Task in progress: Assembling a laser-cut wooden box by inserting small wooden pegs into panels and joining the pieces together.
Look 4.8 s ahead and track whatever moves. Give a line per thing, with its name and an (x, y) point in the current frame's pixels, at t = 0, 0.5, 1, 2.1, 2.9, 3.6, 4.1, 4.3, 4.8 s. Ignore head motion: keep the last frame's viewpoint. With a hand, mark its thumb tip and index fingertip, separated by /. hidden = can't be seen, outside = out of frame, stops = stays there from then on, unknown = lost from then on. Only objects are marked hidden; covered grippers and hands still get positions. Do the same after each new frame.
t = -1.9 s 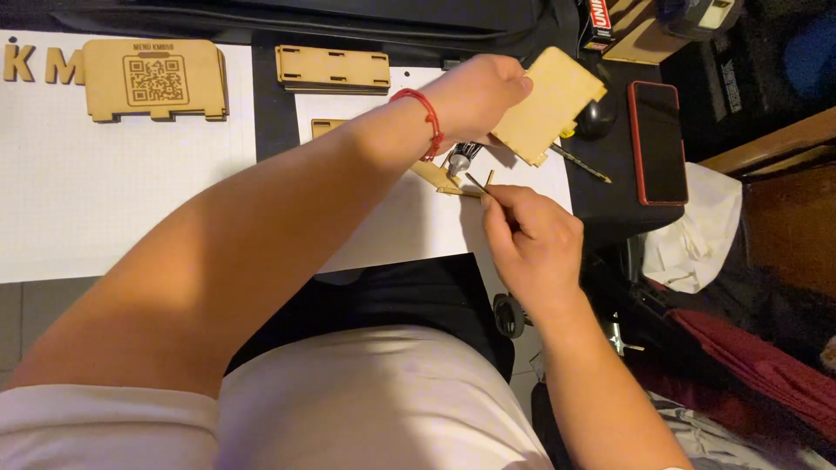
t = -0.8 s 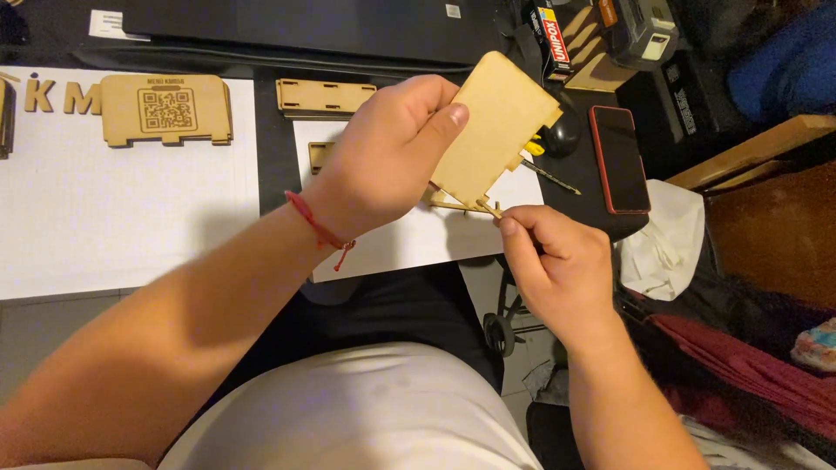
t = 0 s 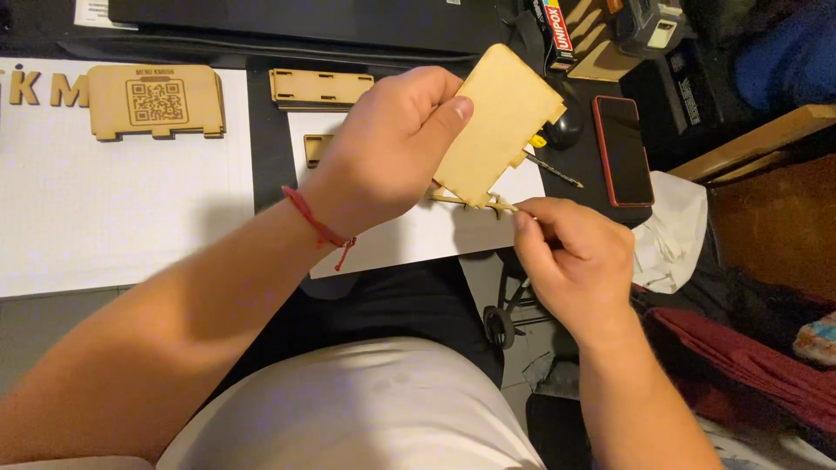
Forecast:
wooden panel with engraved QR code: (496, 124) (495, 126) (489, 131) (481, 151) (477, 174) (466, 190) (467, 197) (466, 190) (472, 197)
small thin wooden stick: (507, 208) (494, 217) (511, 200) (543, 183) (552, 178) (548, 200) (537, 201) stops
left hand: (464, 100)/(461, 133) (464, 100)/(459, 136) (458, 104)/(452, 148) (453, 126)/(447, 165) (446, 146)/(436, 187) (431, 167)/(437, 198) (433, 173)/(438, 197) (427, 165)/(434, 193) (435, 173)/(437, 203)
right hand: (527, 215)/(519, 214) (512, 229)/(508, 230) (530, 214)/(523, 213) (562, 195)/(552, 204) (568, 192)/(560, 195) (564, 212)/(562, 217) (549, 211)/(540, 230) (550, 214)/(542, 230) (550, 209)/(549, 215)

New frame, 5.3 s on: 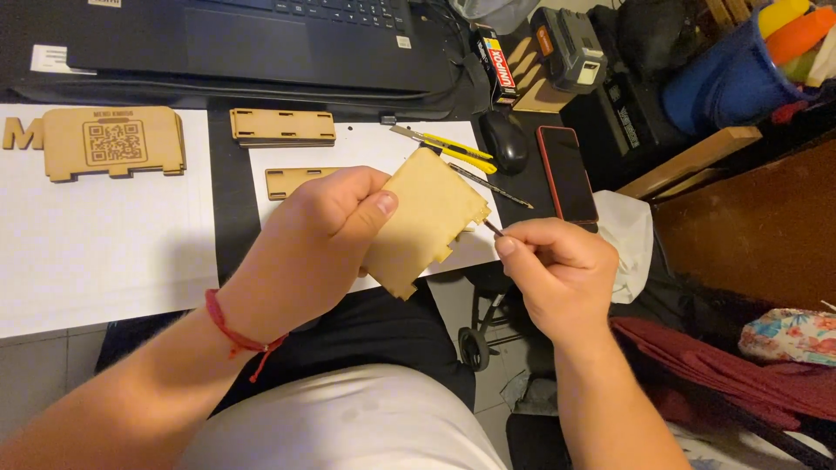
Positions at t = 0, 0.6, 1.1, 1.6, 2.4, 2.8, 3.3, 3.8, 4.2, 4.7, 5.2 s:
wooden panel with engraved QR code: (419, 222) (420, 225) (417, 225) (423, 228) (316, 152) (303, 187) (294, 215) (262, 283) (205, 349) (280, 353) (302, 112)
small thin wooden stick: (494, 228) (489, 217) (495, 224) (488, 223) hidden hidden (522, 314) (514, 349) (498, 377) (471, 425) (444, 225)
left hand: (383, 200)/(392, 227) (384, 205)/(394, 233) (381, 203)/(391, 233) (389, 205)/(402, 229) (322, 170)/(335, 176) (257, 178)/(347, 238) (356, 227)/(352, 264) (334, 296)/(336, 322) (280, 339)/(299, 379) (341, 358)/(345, 378) (325, 128)/(334, 141)
right hand: (503, 238)/(502, 246) (497, 226)/(500, 233) (505, 233)/(506, 241) (504, 233)/(495, 241) (677, 229)/(691, 214) unknown

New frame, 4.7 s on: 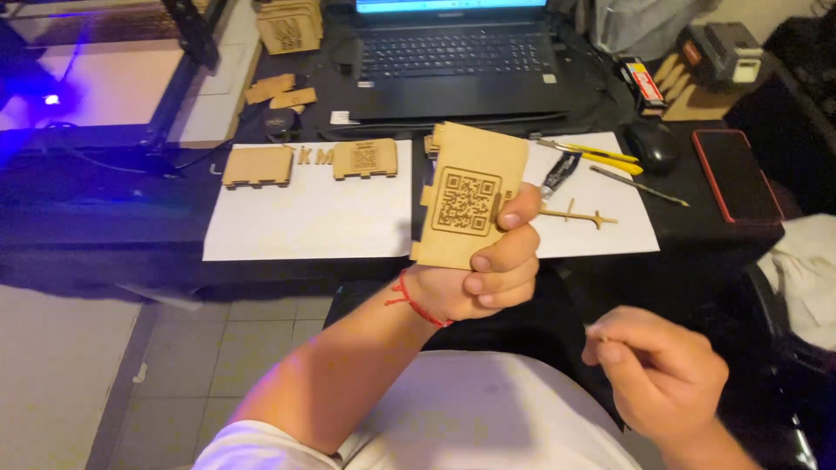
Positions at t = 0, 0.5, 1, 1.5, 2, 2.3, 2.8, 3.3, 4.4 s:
wooden panel with engraved QR code: (472, 200) (476, 120) (560, 117) (506, 117) (473, 161) (502, 191) (508, 208) stops
small thin wooden stick: (601, 339) (585, 212) (546, 206) (543, 208) (580, 176) (515, 209) (501, 208) (498, 194) (501, 197)
left hand: (502, 201)/(503, 225) (490, 130)/(496, 137) (556, 102)/(570, 136) (505, 93)/(518, 124) (478, 163)/(491, 180) (482, 188)/(541, 219) (530, 229)/(522, 249) (532, 230)/(518, 257) (534, 244)/(514, 263)
right hand: (601, 345)/(593, 333) (602, 221)/(592, 218) (565, 216)/(560, 223) (561, 211)/(557, 211) (591, 185)/(590, 176) (538, 213)/(533, 203) (523, 212)/(522, 212) (519, 199)/(522, 201) (521, 201)/(522, 205)

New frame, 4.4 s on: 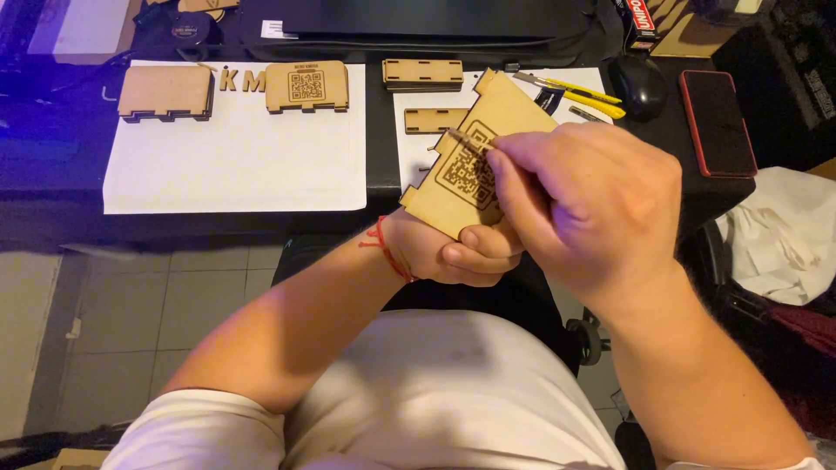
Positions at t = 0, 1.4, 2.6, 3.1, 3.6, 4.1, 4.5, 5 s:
wooden panel with engraved QR code: (475, 159) (473, 150) (492, 155) (500, 162) (504, 163) stops
small thin wooden stick: (474, 144) (483, 124) (543, 153) (541, 143) (542, 144) (554, 132) (536, 161) (551, 135)
left hand: (510, 203)/(485, 226) (497, 182)/(495, 219) (479, 114)/(494, 186) (483, 117)/(496, 194) (485, 118)/(485, 221) (489, 119)/(494, 212) (487, 123)/(489, 204) (486, 124)/(484, 225)
right hand: (500, 150)/(500, 156) (507, 134)/(509, 143) (573, 157)/(570, 176) (573, 148)/(569, 163) (580, 140)/(578, 175) (589, 128)/(586, 155) (565, 162)/(567, 178) (575, 139)/(584, 155)

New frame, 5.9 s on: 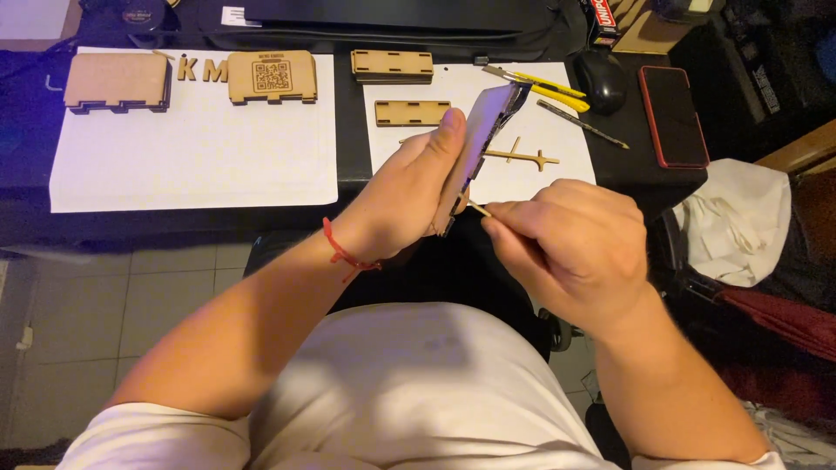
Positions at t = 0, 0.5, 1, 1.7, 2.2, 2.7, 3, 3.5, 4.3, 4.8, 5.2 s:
wooden panel with engraved QR code: (475, 154) (476, 156) (479, 156) (479, 145) (446, 107) (282, 58) (345, 31) (417, 63) (419, 92) (417, 96) (417, 100)
small thin wooden stick: (479, 209) (488, 186) (495, 186) (485, 210) (553, 189) (609, 202) hidden hidden hidden hidden hidden
left hand: (454, 108)/(455, 205) (458, 111)/(462, 197) (462, 111)/(464, 187) (462, 111)/(467, 187) (422, 82)/(437, 174) (269, 60)/outside (293, 17)/(336, 11) (410, 52)/(362, 68) (403, 88)/(374, 97) (401, 91)/(374, 104) (400, 93)/(378, 104)
right hand: (490, 219)/(495, 215) (513, 190)/(520, 203) (522, 186)/(528, 208) (502, 214)/(504, 215) (573, 188)/(575, 202) (620, 200)/(621, 201) (618, 181)/(611, 185) (566, 51)/(566, 86) (467, 88)/(496, 91) (466, 89)/(495, 97) (466, 93)/(492, 100)

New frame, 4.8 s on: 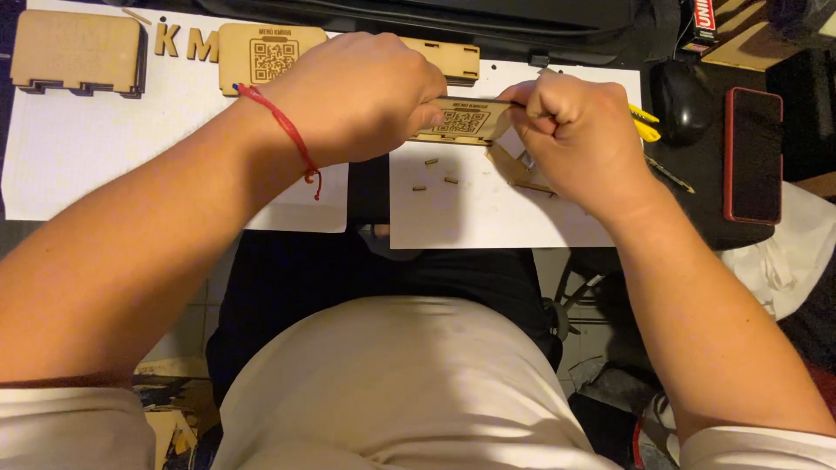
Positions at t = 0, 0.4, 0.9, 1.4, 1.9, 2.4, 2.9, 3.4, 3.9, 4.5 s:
left hand: (439, 113)/(403, 123) (438, 114)/(407, 121) (435, 116)/(404, 124) (382, 120)/(397, 136) (391, 123)/(403, 135) (417, 115)/(398, 132) (432, 114)/(404, 136) (463, 114)/(449, 114) (459, 102)/(430, 122) (463, 114)/(462, 113)
right hand: (520, 114)/(556, 137) (518, 116)/(551, 139) (520, 121)/(542, 139) (529, 126)/(540, 143) (515, 133)/(536, 150) (503, 128)/(531, 146) (506, 127)/(535, 143) (559, 153)/(621, 180) (586, 253)/(648, 289) (444, 194)/(465, 201)

